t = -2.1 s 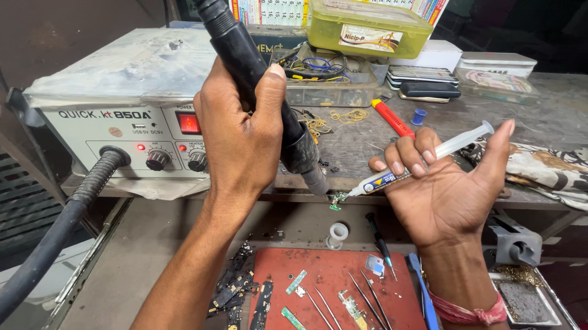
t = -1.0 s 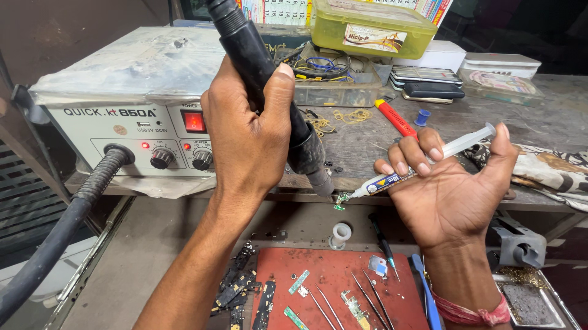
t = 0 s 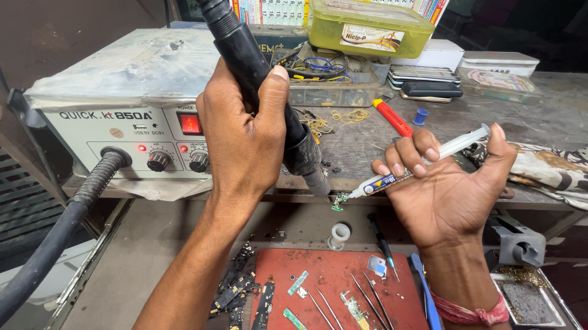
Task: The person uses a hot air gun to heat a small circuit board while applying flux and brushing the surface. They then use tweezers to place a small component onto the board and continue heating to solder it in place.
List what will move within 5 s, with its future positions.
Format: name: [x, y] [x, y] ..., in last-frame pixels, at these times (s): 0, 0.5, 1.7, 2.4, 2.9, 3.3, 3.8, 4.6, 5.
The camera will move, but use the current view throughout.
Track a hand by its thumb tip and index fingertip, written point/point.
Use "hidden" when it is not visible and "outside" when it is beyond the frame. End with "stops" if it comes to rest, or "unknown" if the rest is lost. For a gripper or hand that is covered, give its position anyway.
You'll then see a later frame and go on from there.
left hand: [277, 69]/[270, 81] [278, 70]/[271, 77] [277, 69]/[273, 78] [277, 67]/[272, 75] [277, 69]/[270, 80] [279, 68]/[273, 79] [279, 68]/[273, 76] [278, 66]/[269, 76] [279, 64]/[275, 69]
right hand: [508, 130]/[440, 165] [507, 127]/[439, 163] [507, 129]/[440, 164] [507, 129]/[439, 165] [520, 129]/[447, 164] [516, 127]/[441, 163] [518, 128]/[443, 164] [516, 124]/[442, 163] [520, 124]/[444, 163]

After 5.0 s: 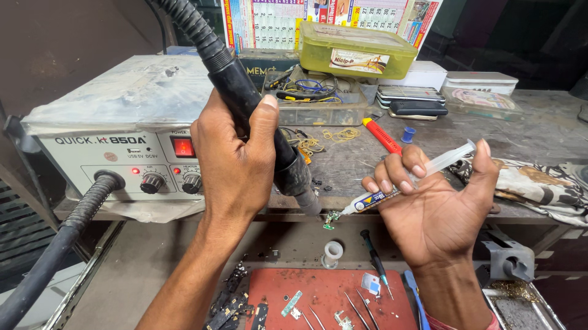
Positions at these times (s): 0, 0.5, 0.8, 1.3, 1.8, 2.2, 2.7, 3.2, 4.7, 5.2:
left hand: [269, 95]/[265, 99] [270, 98]/[264, 101] [265, 95]/[262, 104] [266, 98]/[262, 107] [268, 100]/[262, 109] [269, 101]/[263, 110] [268, 99]/[264, 104] [269, 99]/[263, 111] [270, 104]/[266, 104] [270, 102]/[266, 105]

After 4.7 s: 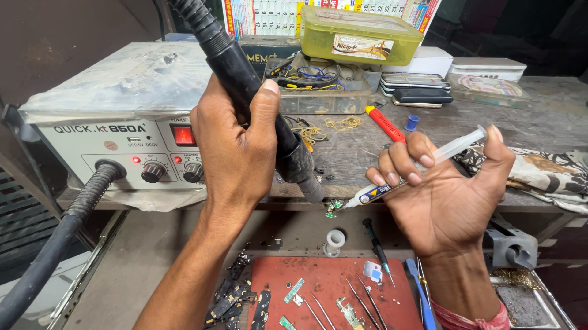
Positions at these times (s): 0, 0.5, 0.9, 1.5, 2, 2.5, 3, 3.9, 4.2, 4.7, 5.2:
black hot air gun: [246, 95] [245, 94] [246, 94] [246, 95] [246, 94] [246, 94] [246, 95] [260, 99] stops
flux paste syringe: [415, 169] [410, 168] [409, 169] [408, 170] [406, 168] [406, 168] [413, 168] outside outside [498, 302] [508, 320]
left hand: [268, 84]/[264, 85] [268, 82]/[264, 87] [268, 81]/[264, 85] [268, 82]/[264, 91] [269, 83]/[265, 87] [269, 82]/[266, 91] [269, 82]/[265, 86] [285, 90]/[271, 89] [284, 92]/[274, 86] stops
right hand: [504, 132]/[436, 174] [497, 134]/[431, 174] [497, 134]/[429, 174] [496, 133]/[429, 177] [492, 133]/[422, 172] [495, 135]/[423, 172] [503, 132]/[432, 176] [473, 287]/[460, 281] [497, 286]/[480, 278] [481, 243]/[468, 241] [569, 240]/[484, 266]

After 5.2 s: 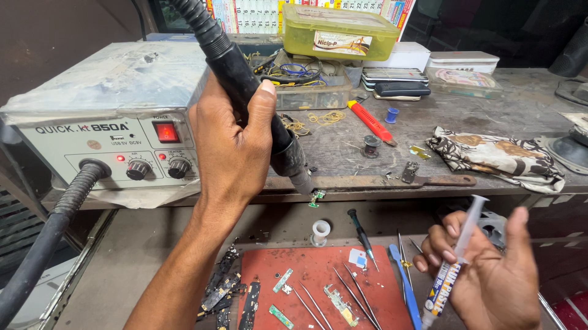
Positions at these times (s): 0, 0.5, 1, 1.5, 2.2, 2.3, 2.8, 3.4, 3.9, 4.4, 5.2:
black hot air gun: [244, 95] [247, 95] [248, 95] [248, 95] [251, 97] [252, 96] [252, 98] [249, 95] [256, 98] [251, 89] [261, 82]
flux paste syringe: [454, 262] [494, 255] [511, 277] [450, 291] [436, 294] [437, 296] [424, 285] stops
left hand: [268, 83]/[260, 78] [271, 83]/[258, 87] [271, 85]/[260, 88] [271, 83]/[263, 74] [274, 86]/[265, 79] [273, 87]/[265, 74] [275, 87]/[266, 80] [273, 82]/[263, 75] [278, 87]/[269, 91] [275, 79]/[266, 79] [282, 72]/[275, 77]
right hand: [530, 214]/[458, 242] [577, 217]/[509, 262] [542, 296]/[510, 305] [440, 322]/outside [418, 329]/[416, 319] [426, 317]/[425, 320] [449, 308]/[445, 308] [411, 320]/[424, 309] [428, 297]/[429, 297] [425, 290]/[431, 281] [419, 303]/[419, 283]

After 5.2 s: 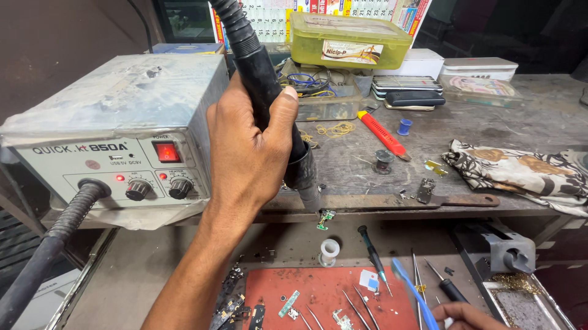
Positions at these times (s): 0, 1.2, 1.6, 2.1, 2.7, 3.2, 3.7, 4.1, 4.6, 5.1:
black hot air gun: [266, 101] [267, 104] [269, 103] [274, 107] [275, 108] [272, 106] [272, 108] [273, 107] stops
blue toothbrush: [424, 308] [477, 224] [457, 233] [444, 195] [421, 192] [423, 198] [431, 209] stops
left hand: [288, 90]/[281, 94] [291, 93]/[279, 94] [292, 89]/[279, 85] [297, 96]/[288, 96] [298, 95]/[289, 92] [294, 94]/[286, 92] [294, 95]/[286, 94] stops
right hand: [436, 328]/[435, 305] [473, 243]/[462, 208] [495, 201]/[470, 226] [435, 187]/[434, 188] [404, 191]/[408, 181] [407, 193]/[406, 189] [411, 199]/[413, 197] stops

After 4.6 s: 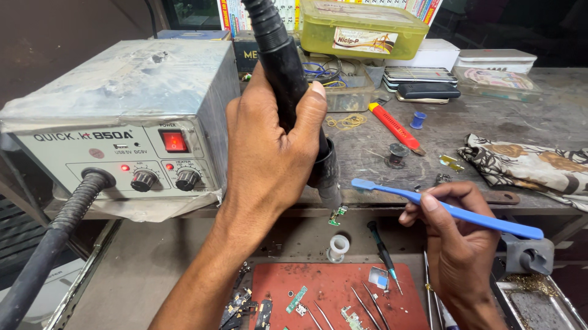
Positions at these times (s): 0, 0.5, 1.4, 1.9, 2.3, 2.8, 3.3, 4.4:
black hot air gun: [291, 97] [295, 99] [293, 98] [289, 96] [290, 96] [291, 97] [283, 93] [262, 87]
blue toothbrush: [448, 209] [450, 209] [451, 208] [453, 209] [453, 209] [453, 211] [439, 222] [426, 230]
left hand: [316, 86]/[304, 87] [320, 87]/[309, 84] [318, 88]/[307, 89] [315, 85]/[303, 84] [315, 86]/[303, 87] [315, 85]/[303, 87] [309, 85]/[297, 86] [287, 68]/[278, 68]
right hand: [428, 202]/[432, 197] [429, 201]/[433, 195] [431, 199]/[434, 193] [434, 199]/[435, 195] [434, 199]/[435, 195] [434, 201]/[434, 197] [415, 216]/[419, 212] [406, 225]/[409, 221]

